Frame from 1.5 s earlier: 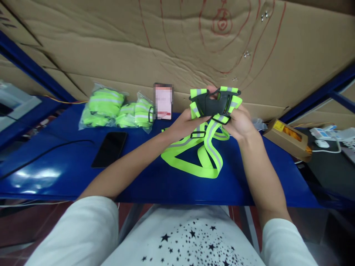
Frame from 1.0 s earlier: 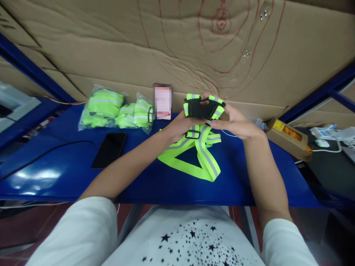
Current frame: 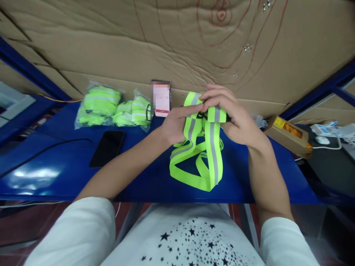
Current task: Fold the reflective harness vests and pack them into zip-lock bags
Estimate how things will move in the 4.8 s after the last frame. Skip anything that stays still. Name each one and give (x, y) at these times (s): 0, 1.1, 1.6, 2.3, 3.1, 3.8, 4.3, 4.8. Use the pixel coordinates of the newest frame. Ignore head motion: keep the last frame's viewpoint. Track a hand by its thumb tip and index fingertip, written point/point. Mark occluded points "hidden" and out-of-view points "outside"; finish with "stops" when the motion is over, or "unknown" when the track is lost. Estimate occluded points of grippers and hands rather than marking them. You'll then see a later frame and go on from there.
neon reflective harness vest: (203, 132) (203, 132) (204, 128) (209, 126) (204, 119) (207, 117) (206, 123) (204, 129)
left hand: (202, 101)/(208, 104) (210, 122)/(214, 112) (211, 122)/(209, 109) (205, 104)/(220, 115) (205, 129)/(208, 113) (203, 127)/(208, 89) (201, 116)/(216, 116) (204, 119)/(211, 116)
right hand: (211, 124)/(201, 115) (208, 120)/(203, 96) (201, 115)/(199, 100) (210, 112)/(205, 93) (206, 118)/(201, 92) (204, 122)/(200, 114) (212, 118)/(197, 98) (212, 128)/(196, 99)

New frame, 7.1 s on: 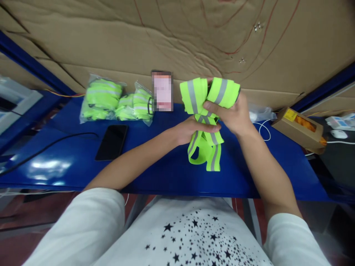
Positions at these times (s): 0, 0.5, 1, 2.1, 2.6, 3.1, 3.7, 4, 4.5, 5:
neon reflective harness vest: (206, 112) (212, 119) (218, 123) (196, 141) (198, 148) (190, 132) (192, 132) (192, 132) (192, 131) (188, 128)
clear zip-lock bag: (262, 115) (262, 115) (262, 115) (262, 115) (262, 115) (248, 112) (212, 121) (213, 124) (214, 130) (207, 124)
left hand: (221, 129)/(219, 124) (202, 87)/(225, 102) (220, 137)/(222, 114) (201, 148)/(202, 135) (204, 153)/(203, 140) (194, 134)/(195, 128) (192, 135)/(196, 129) (191, 135)/(195, 129) (194, 133)/(196, 126) (192, 128)/(192, 119)
right hand: (200, 110)/(203, 87) (217, 105)/(209, 100) (226, 121)/(212, 85) (201, 146)/(197, 128) (202, 144)/(198, 133) (252, 115)/(252, 114) (217, 134)/(216, 135) (218, 136)/(216, 137) (215, 138)/(213, 140) (202, 141)/(206, 140)

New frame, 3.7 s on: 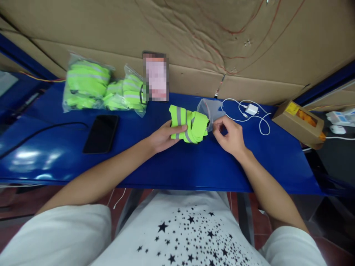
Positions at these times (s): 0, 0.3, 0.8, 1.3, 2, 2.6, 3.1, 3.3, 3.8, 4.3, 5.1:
neon reflective harness vest: (189, 124) (188, 124) (188, 123) (184, 119) (182, 116) (183, 117) (181, 116) (183, 118) (184, 119) (188, 121) (194, 134)
clear zip-lock bag: (210, 112) (212, 116) (212, 122) (205, 115) (207, 115) (210, 120) (207, 120) (208, 119) (208, 119) (208, 126) (209, 135)
left hand: (188, 127)/(192, 121) (188, 128)/(192, 121) (190, 126)/(193, 117) (189, 120)/(189, 110) (185, 116)/(188, 111) (185, 116)/(189, 113) (185, 116)/(186, 113) (187, 117)/(186, 111) (190, 119)/(184, 107) (192, 123)/(187, 115) (197, 140)/(196, 126)
right hand: (215, 127)/(214, 129) (216, 130)/(214, 131) (213, 132)/(210, 133) (199, 134)/(203, 134) (201, 130)/(203, 129) (202, 130)/(205, 134) (200, 134)/(200, 136) (201, 131)/(202, 131) (203, 131)/(204, 132) (193, 139)/(195, 142) (193, 151)/(198, 115)

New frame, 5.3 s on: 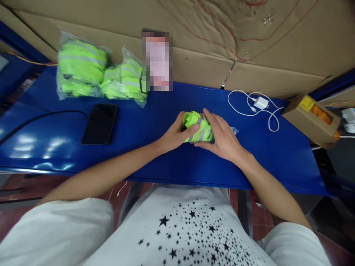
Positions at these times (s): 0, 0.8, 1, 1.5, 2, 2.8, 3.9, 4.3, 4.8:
neon reflective harness vest: (198, 128) (197, 130) (198, 131) (200, 132) (206, 158) (204, 149) (183, 166) (172, 169) (181, 165)
clear zip-lock bag: (217, 131) (212, 133) (213, 134) (211, 140) (206, 158) (204, 148) (186, 162) (178, 165) (183, 160)
left hand: (199, 126)/(196, 120) (200, 130)/(197, 121) (197, 122)/(196, 118) (198, 121)/(200, 118) (207, 136)/(202, 144) (199, 129)/(196, 112) (199, 161)/(206, 157) (203, 146)/(197, 154) (197, 133)/(196, 142)
right hand: (196, 145)/(203, 108) (192, 145)/(202, 107) (193, 145)/(203, 107) (191, 144)/(203, 108) (189, 151)/(195, 117) (212, 124)/(208, 124) (209, 138)/(203, 138) (203, 138)/(204, 132) (198, 148)/(204, 146)

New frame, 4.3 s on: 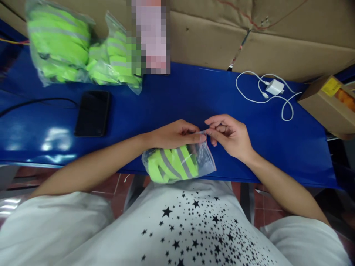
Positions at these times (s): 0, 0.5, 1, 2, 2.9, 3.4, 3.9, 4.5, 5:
neon reflective harness vest: (173, 163) (182, 159) (182, 160) (183, 160) (183, 148) (184, 146) (185, 148) (187, 154) (187, 157)
clear zip-lock bag: (179, 159) (185, 153) (185, 154) (185, 154) (183, 143) (184, 140) (185, 143) (187, 148) (187, 151)
left hand: (207, 139)/(199, 147) (201, 123)/(198, 133) (197, 124)/(196, 134) (202, 132)/(199, 132) (196, 118)/(192, 120) (192, 113)/(187, 113) (195, 116)/(190, 116) (199, 124)/(195, 123) (201, 128)/(198, 127)
right hand: (207, 129)/(208, 122) (201, 140)/(207, 137) (199, 142)/(206, 140) (201, 138)/(203, 137) (209, 128)/(209, 128) (212, 125)/(215, 127) (210, 127)/(214, 129) (209, 131)/(211, 132) (206, 132)/(207, 134)

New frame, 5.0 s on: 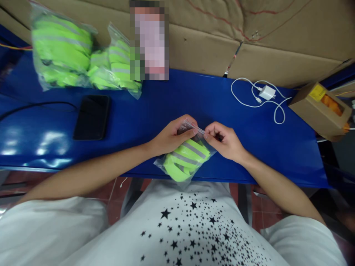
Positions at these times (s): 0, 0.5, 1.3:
neon reflective harness vest: (186, 160) (188, 159) (199, 132)
clear zip-lock bag: (186, 154) (188, 154) (201, 128)
left hand: (199, 131)/(196, 131) (202, 135)/(199, 131) (198, 133)/(193, 105)
right hand: (204, 135)/(205, 137) (205, 133)/(205, 135) (236, 107)/(230, 103)

